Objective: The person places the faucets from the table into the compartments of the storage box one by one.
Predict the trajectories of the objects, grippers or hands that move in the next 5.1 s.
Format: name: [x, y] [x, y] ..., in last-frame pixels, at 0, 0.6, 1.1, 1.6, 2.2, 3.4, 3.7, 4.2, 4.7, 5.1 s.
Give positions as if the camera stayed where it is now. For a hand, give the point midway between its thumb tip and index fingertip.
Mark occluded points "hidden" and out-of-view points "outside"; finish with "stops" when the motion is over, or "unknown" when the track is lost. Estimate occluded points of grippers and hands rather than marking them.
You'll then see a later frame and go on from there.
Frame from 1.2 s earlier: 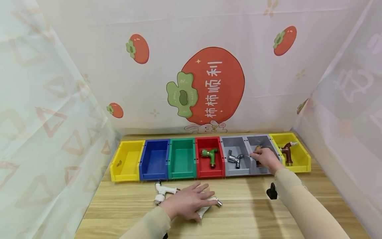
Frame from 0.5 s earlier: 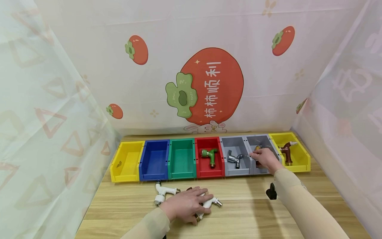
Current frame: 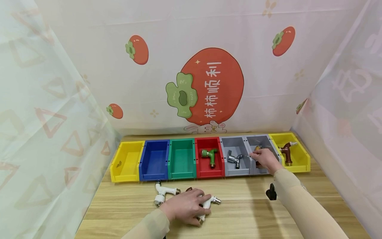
white plastic faucet: [207, 203] [205, 202] [207, 196] [199, 177] [186, 160] [184, 153] [184, 153] [185, 158] stops
left hand: [204, 221] [205, 219] [206, 211] [200, 191] [187, 173] [188, 163] [188, 163] [185, 164] [187, 175] [194, 194]

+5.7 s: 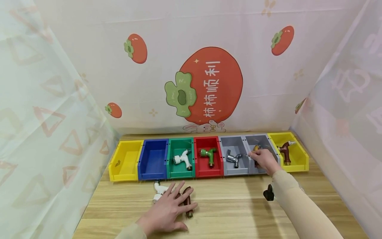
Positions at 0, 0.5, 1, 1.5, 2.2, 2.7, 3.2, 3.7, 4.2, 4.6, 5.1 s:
brown faucet: [186, 200] [186, 200] [186, 199] [191, 202] [189, 201] [183, 187] [164, 170] [155, 162] [152, 159] stops
left hand: [191, 219] [190, 221] [193, 221] [196, 220] [193, 220] [185, 203] [169, 185] [161, 175] [157, 172] [157, 170] [158, 168]

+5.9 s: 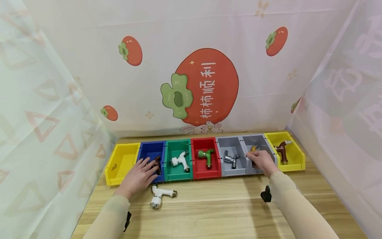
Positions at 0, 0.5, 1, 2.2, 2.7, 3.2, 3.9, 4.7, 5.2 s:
white plastic faucet: [160, 193] [160, 193] [160, 193] [172, 197] [173, 198] [167, 198] [159, 191] [127, 167] [121, 162]
left hand: [154, 173] [158, 185] [164, 197] [182, 208] [181, 210] [176, 212] [165, 208] [134, 181] [128, 176]

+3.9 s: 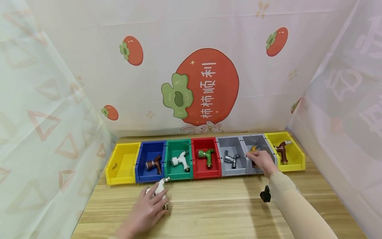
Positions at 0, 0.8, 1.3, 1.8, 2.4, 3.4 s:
white plastic faucet: [159, 190] [128, 166] [122, 162] [121, 160] [124, 160] [128, 165]
left hand: [165, 207] [135, 180] [129, 175] [126, 173] [128, 173] [125, 167]

